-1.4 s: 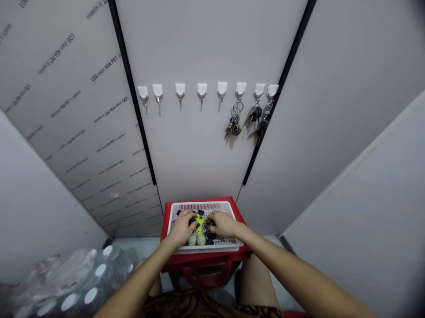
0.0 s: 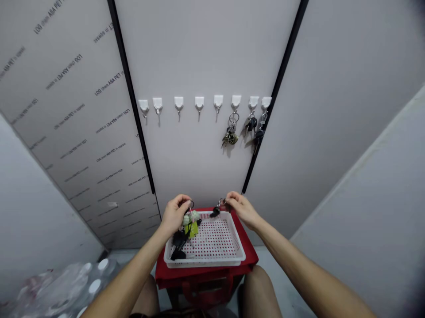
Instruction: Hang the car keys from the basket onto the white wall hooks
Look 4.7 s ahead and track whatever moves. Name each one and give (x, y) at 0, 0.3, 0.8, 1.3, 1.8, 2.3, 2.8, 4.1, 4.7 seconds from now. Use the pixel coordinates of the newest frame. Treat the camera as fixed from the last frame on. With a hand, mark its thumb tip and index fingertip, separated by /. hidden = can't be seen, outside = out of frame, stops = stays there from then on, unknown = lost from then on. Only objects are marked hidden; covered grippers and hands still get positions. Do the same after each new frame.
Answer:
black keys on linked silver rings: (218, 208) (221, 207) (207, 201) (211, 181) (215, 118) (216, 125) stops
black strap keychain with green charms: (190, 225) (195, 231) (195, 243) (195, 243) (195, 243) (195, 243) (197, 242) (210, 223) (203, 227)
left hand: (190, 202)/(191, 203) (197, 214)/(198, 213) (210, 192)/(210, 196) (210, 170)/(212, 165) (213, 131)/(214, 117) (198, 188)/(201, 180) (194, 240)/(198, 234) (212, 221)/(210, 216) (201, 212)/(199, 217)
right hand: (225, 200)/(227, 202) (229, 197)/(231, 198) (221, 189)/(223, 190) (211, 173)/(213, 173) (220, 107)/(222, 110) (218, 156)/(216, 149) (216, 236)/(208, 229) (219, 193)/(220, 196) (216, 205)/(205, 208)

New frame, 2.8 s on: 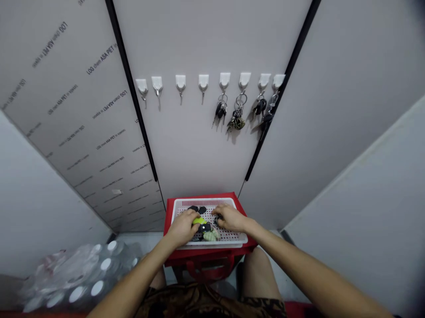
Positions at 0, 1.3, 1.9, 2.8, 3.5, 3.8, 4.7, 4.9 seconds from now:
black strap keychain with green charms: (203, 227) (217, 208) (211, 211) (206, 137) (196, 145) (188, 147) stops
small set of black-headed keys: (198, 209) (198, 209) (198, 209) (198, 209) (198, 209) (195, 209) (190, 165) (186, 120)
left hand: (198, 225)/(202, 219) (217, 207)/(215, 202) (206, 198)/(204, 203) (209, 115)/(214, 122) (195, 161)/(199, 156) (187, 207)/(191, 204) (193, 162)/(195, 159) (181, 122)/(180, 118)
right hand: (219, 221)/(212, 215) (224, 179)/(226, 183) (221, 191)/(209, 194) (206, 92)/(206, 104) (202, 152)/(201, 147) (201, 211)/(195, 206) (190, 154)/(189, 152) (188, 109)/(188, 106)

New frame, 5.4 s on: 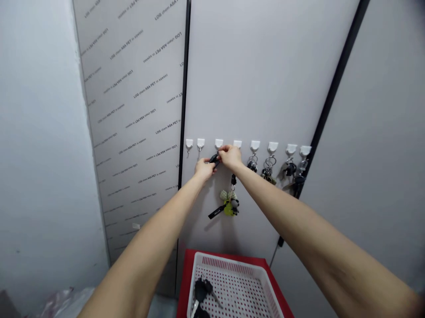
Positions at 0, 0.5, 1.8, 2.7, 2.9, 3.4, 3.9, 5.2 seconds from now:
pair of black-headed keys: (203, 289) (203, 289) (201, 192) (198, 162) stops
small black-headed keys on ring: (201, 313) (201, 313) (201, 313) (201, 313) (201, 313) (207, 291) (204, 250) (185, 157)
left hand: (215, 165)/(212, 160) (206, 258)/(211, 251) (205, 197)/(207, 194) (198, 200)/(199, 192) (202, 256)/(208, 248) (203, 273)/(210, 264) (205, 257)/(209, 247) (184, 160)/(184, 157)
right hand: (221, 154)/(217, 151) (215, 260)/(210, 257) (205, 185)/(207, 184) (203, 193)/(198, 188) (207, 272)/(203, 269) (209, 301)/(209, 302) (209, 257)/(207, 253) (190, 158)/(187, 153)

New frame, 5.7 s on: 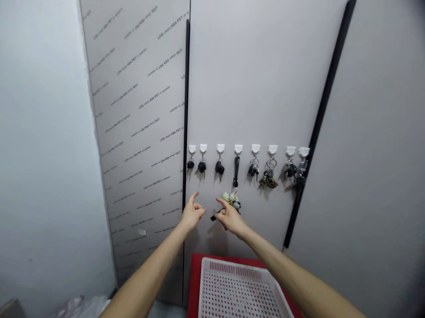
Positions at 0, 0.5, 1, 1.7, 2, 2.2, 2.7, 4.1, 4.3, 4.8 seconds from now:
black keys on linked silver rings: (254, 169) (254, 169) (254, 169) (254, 169) (254, 169) (254, 169) (254, 171) (255, 204) (253, 287) hidden
black strap keychain with green charms: (232, 197) (232, 197) (232, 197) (232, 197) (232, 197) (232, 197) (237, 202) (242, 267) (235, 295) (248, 289)
small set of black-headed keys: (220, 168) (220, 168) (220, 168) (222, 152) (218, 173) (235, 242) (258, 297) hidden hidden hidden
pair of black-headed keys: (202, 167) (202, 167) (202, 167) (200, 154) (198, 142) (216, 207) (230, 290) hidden hidden hidden
small black-headed keys on ring: (191, 165) (191, 165) (192, 164) (196, 156) (196, 145) (213, 208) (230, 292) hidden hidden hidden
left hand: (206, 209)/(199, 192) (260, 194)/(230, 159) (203, 176)/(196, 167) (201, 161)/(196, 161) (199, 152)/(195, 154) (213, 214)/(213, 214) (240, 204)/(237, 198) (254, 228)/(254, 235) (254, 265)/(253, 273) (288, 183)/(270, 173)
right hand: (216, 210)/(216, 195) (261, 193)/(277, 158) (228, 182)/(226, 173) (222, 153)/(219, 152) (218, 175)/(213, 175) (236, 242)/(228, 243) (260, 177)/(261, 170) (256, 185)/(255, 191) (255, 252)/(253, 260) (292, 172)/(294, 170)

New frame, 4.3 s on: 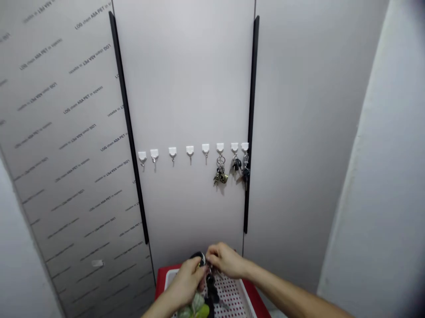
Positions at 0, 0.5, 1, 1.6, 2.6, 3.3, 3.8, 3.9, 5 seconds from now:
key bunch with round brass-green charm: (220, 174) (226, 169) (227, 149) (232, 174) (215, 305) stops
black strap keychain with green charms: (198, 300) outside stops
bunch of black and silver keys: (236, 164) (237, 164) (233, 143) (232, 206) hidden hidden hidden hidden hidden
car keys on metal carabiner: (246, 172) (246, 172) (246, 172) (246, 172) (248, 157) (223, 310) (223, 310) (223, 310) (223, 281)
left hand: (207, 265)/(207, 274) (232, 177)/(219, 169) (218, 145)/(221, 149) (225, 167)/(224, 174) unknown
right hand: (209, 251)/(208, 259) (235, 166)/(237, 164) (235, 148)/(233, 145) (234, 208)/(229, 205) (249, 154)/(248, 158) (220, 255)/(226, 270) (234, 195)/(234, 220) (233, 197)/(233, 222) (223, 278)/(219, 272)

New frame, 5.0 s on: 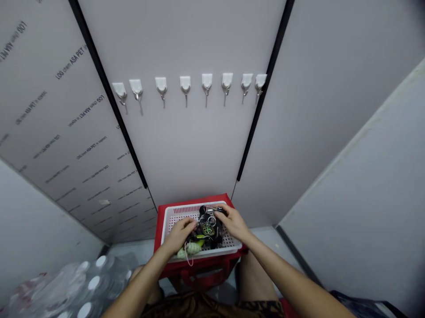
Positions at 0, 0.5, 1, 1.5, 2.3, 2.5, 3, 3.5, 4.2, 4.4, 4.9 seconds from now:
black strap keychain with green charms: (193, 246) (193, 246) (193, 246) (193, 246) (193, 246) (193, 246) (193, 246) (191, 244) (207, 229) (210, 217) (230, 205)
car keys on metal carabiner: (216, 215) (218, 207) (218, 210) (229, 197) (253, 121) stops
left hand: (196, 222)/(197, 229) (211, 211)/(211, 205) (215, 194)/(213, 197) (231, 178)/(231, 176) (224, 177)/(225, 174) (205, 201)/(205, 196) (195, 231)/(194, 234) (189, 223)/(191, 225) (211, 209)/(211, 207) (215, 193)/(214, 200) (234, 172)/(233, 178)
right hand: (216, 213)/(212, 209) (221, 200)/(216, 198) (220, 211)/(217, 210) (232, 187)/(229, 192) (260, 108)/(256, 113) (259, 132)/(255, 131) (211, 230)/(199, 225) (201, 233)/(198, 234) (213, 199)/(207, 194) (224, 179)/(220, 171) (239, 144)/(242, 142)

